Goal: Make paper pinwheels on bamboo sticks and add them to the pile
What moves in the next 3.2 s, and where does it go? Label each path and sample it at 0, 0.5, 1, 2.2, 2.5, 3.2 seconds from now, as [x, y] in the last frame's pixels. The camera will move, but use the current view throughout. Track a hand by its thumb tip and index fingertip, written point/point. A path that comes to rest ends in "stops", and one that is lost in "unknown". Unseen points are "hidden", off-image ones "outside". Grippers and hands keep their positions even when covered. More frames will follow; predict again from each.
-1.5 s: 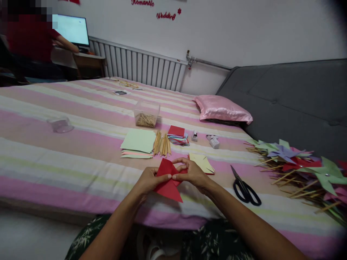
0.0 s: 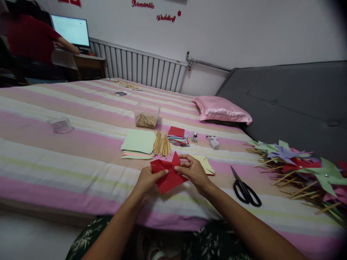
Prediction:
red paper pinwheel: [169, 173] [170, 173] [170, 173] [161, 164] [161, 165] [164, 164]
left hand: [171, 171]/[169, 168] [171, 172]/[170, 169] [172, 173]/[170, 169] [163, 165]/[161, 161] [164, 164]/[162, 161] [167, 166]/[164, 164]
right hand: [175, 168]/[177, 158] [175, 168]/[178, 159] [173, 170]/[178, 159] [167, 174]/[166, 175] [168, 170]/[168, 173] [170, 167]/[173, 170]

